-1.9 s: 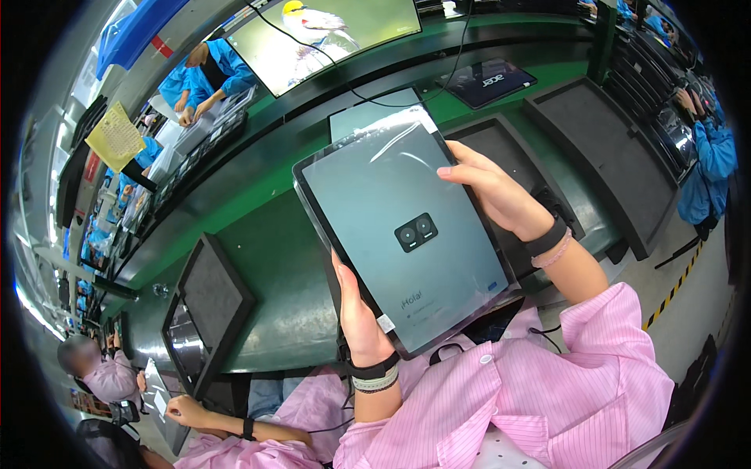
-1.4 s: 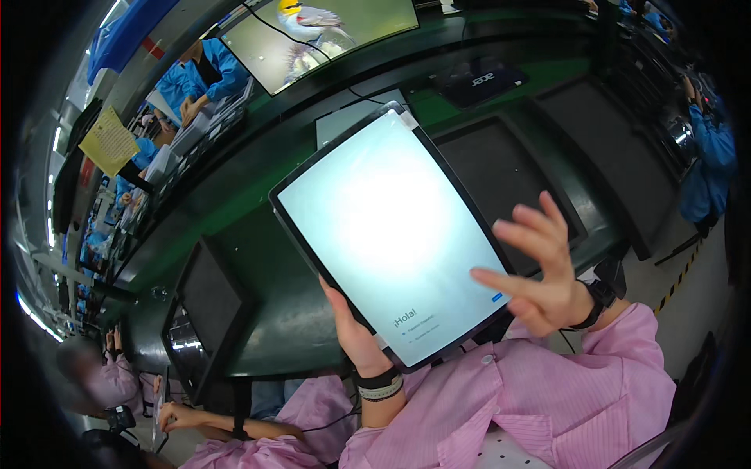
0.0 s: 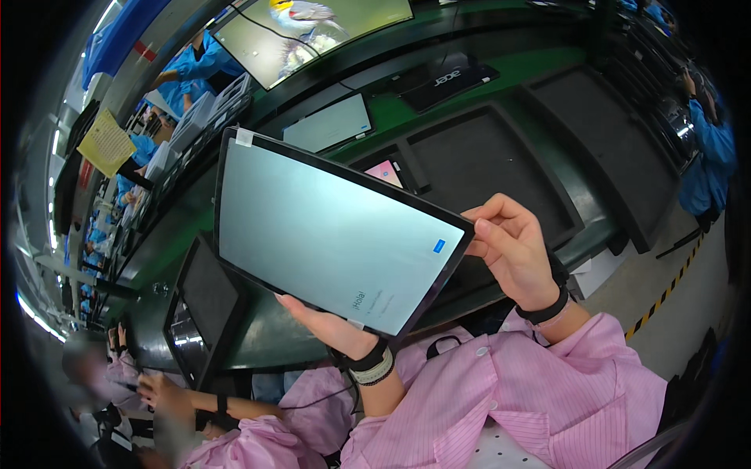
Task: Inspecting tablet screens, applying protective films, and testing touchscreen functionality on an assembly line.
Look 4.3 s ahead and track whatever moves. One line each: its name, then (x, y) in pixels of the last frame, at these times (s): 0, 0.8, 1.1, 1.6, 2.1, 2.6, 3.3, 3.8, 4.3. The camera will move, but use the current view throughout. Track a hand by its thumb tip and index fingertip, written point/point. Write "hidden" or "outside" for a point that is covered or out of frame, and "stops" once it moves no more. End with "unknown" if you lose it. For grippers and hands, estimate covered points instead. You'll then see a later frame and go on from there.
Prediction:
grey tablet with setup screen: (334, 234) (310, 291) (323, 278) (328, 280) (338, 303) (432, 213) (447, 175) (492, 170) (503, 173)
clear protective film: hidden (348, 253) (362, 236) (377, 228) (402, 238) (431, 202) (443, 168) (489, 165) (503, 173)
left hand: (283, 297)/(291, 262) (366, 282)/(392, 233) (394, 280)/(412, 230) (403, 264)/(419, 224) (391, 275)/(412, 231) (353, 257)/(381, 232) (380, 187)/(402, 174) (450, 147)/(461, 138) (430, 123)/(478, 113)
right hand: (481, 222)/(476, 219) (453, 200)/(448, 208) (465, 193)/(457, 204) (477, 184)/(468, 189) (547, 213)/(537, 219) (600, 181)/(569, 170) (517, 358)/(484, 349) (547, 128)/(526, 132) (543, 137)/(521, 145)

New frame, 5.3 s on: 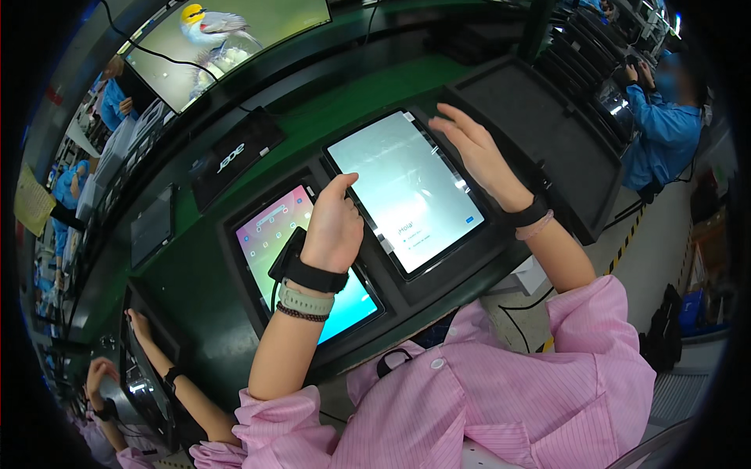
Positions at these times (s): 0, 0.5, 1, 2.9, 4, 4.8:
left hand: (355, 175)/(364, 184) (230, 227)/(214, 193) (218, 259)/(212, 244) (219, 261)/(217, 250) (217, 259)/(213, 250) (214, 255)/(213, 246)
right hand: (445, 127)/(439, 110) (358, 149)/(343, 140) (365, 163)/(349, 155) (377, 189)/(356, 168) unknown

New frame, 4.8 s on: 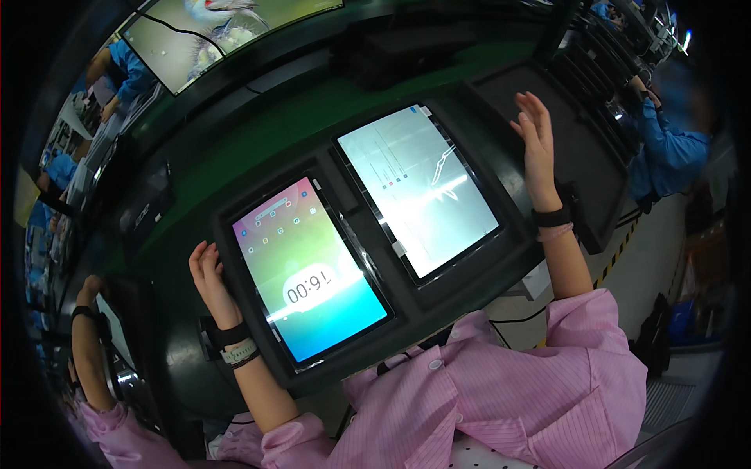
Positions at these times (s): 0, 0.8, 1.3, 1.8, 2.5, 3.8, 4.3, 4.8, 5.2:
right hand: (521, 115)/(525, 92) (487, 203)/(463, 130) (498, 224)/(478, 147) (499, 225)/(475, 151) (491, 223)/(476, 149) (417, 102)/(412, 103) (418, 95)/(423, 110) (416, 101)/(420, 104) (419, 102)/(419, 104)

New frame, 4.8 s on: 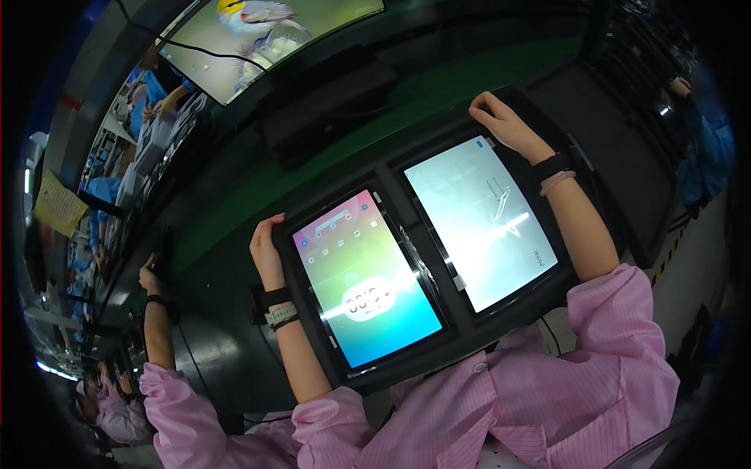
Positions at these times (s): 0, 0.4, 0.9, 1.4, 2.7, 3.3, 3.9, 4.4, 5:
grey tablet with setup screen: (481, 222) (481, 222) (481, 222) (481, 222) (481, 222) (481, 222) (481, 222) (473, 217) (456, 171)
clear protective film: (481, 222) (481, 222) (481, 222) (481, 222) (481, 222) (481, 222) (481, 222) (474, 215) (455, 175)
tablet with colourful home screen: (365, 279) (365, 279) (365, 279) (365, 279) (365, 279) (365, 279) (365, 279) (366, 280) (342, 239)
black foam tray: (425, 253) (427, 253) (425, 252) (429, 252) (419, 250) (417, 250) (424, 247) (421, 247) (400, 205)
left hand: (265, 220)/(282, 220) (267, 220)/(284, 219) (267, 219)/(282, 217) (268, 220)/(282, 218) (260, 217)/(276, 214) (261, 218)/(276, 214) (264, 217)/(278, 214) (265, 221)/(275, 215) (282, 331)/(273, 311)
right hand: (471, 110)/(475, 112) (474, 110)/(474, 112) (474, 112)/(471, 112) (498, 142)/(497, 139) (553, 264)/(560, 235) (478, 311)/(444, 251) (481, 293)/(443, 251) (498, 323)/(486, 255) (475, 271)/(467, 209)

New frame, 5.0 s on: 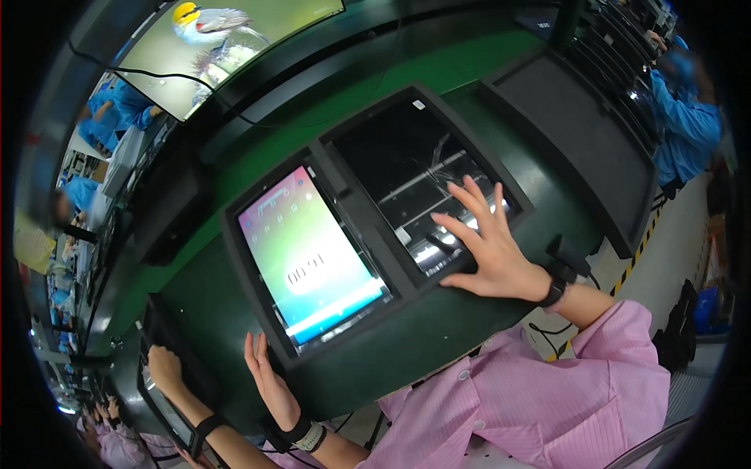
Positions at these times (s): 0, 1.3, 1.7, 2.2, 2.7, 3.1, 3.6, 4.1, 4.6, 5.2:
grey tablet with setup screen: (422, 182) (186, 203) stops
tablet with colourful home screen: (311, 257) (229, 166) stops
black foam tray: (367, 218) (265, 143) stops
black foam tray: (577, 141) (577, 141) (583, 139) (446, 252) (380, 268) stops
left hand: (262, 356)/(251, 335) (289, 345)/(285, 331) (286, 344)/(286, 333) (268, 346)/(269, 327) (284, 346)/(260, 327) (282, 344)/(262, 326) (279, 346)/(265, 329) (280, 346)/(266, 330) (279, 348)/(272, 346) (279, 346)/(275, 333)
right hand: (451, 279)/(438, 218) (429, 299)/(412, 270) (602, 224)/(616, 210) (551, 278)/(559, 294) (464, 321)/(469, 305) (429, 232)/(418, 226) (429, 209)/(429, 206) stops

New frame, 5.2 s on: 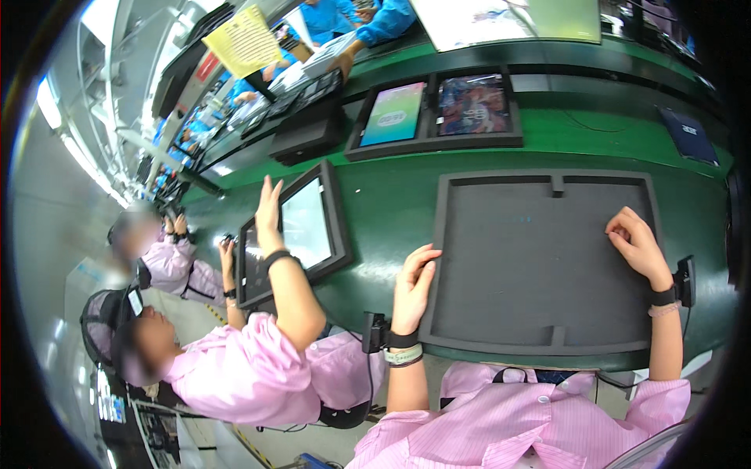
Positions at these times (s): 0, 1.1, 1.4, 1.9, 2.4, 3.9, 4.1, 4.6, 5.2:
tablet showing Acer logo: (689, 136) (689, 136) (689, 136) (689, 136) (661, 125) (654, 106) (706, 179) (691, 202) (599, 128)
left hand: (433, 265)/(438, 253) (465, 202)/(452, 183) (454, 184)/(446, 165) (449, 185)/(441, 170) (450, 185)/(445, 170) (457, 186)/(449, 173) (449, 187)/(441, 173) (499, 194)/(518, 134) (381, 150)/(398, 118)
right hand: (615, 236)/(614, 233) (616, 233)/(616, 231) (611, 236)/(612, 234) (612, 236)/(612, 234) (651, 148)/(653, 159) (681, 131)/(677, 129) (718, 210)/(713, 201) (693, 292)/(692, 246) (586, 111)/(585, 134)

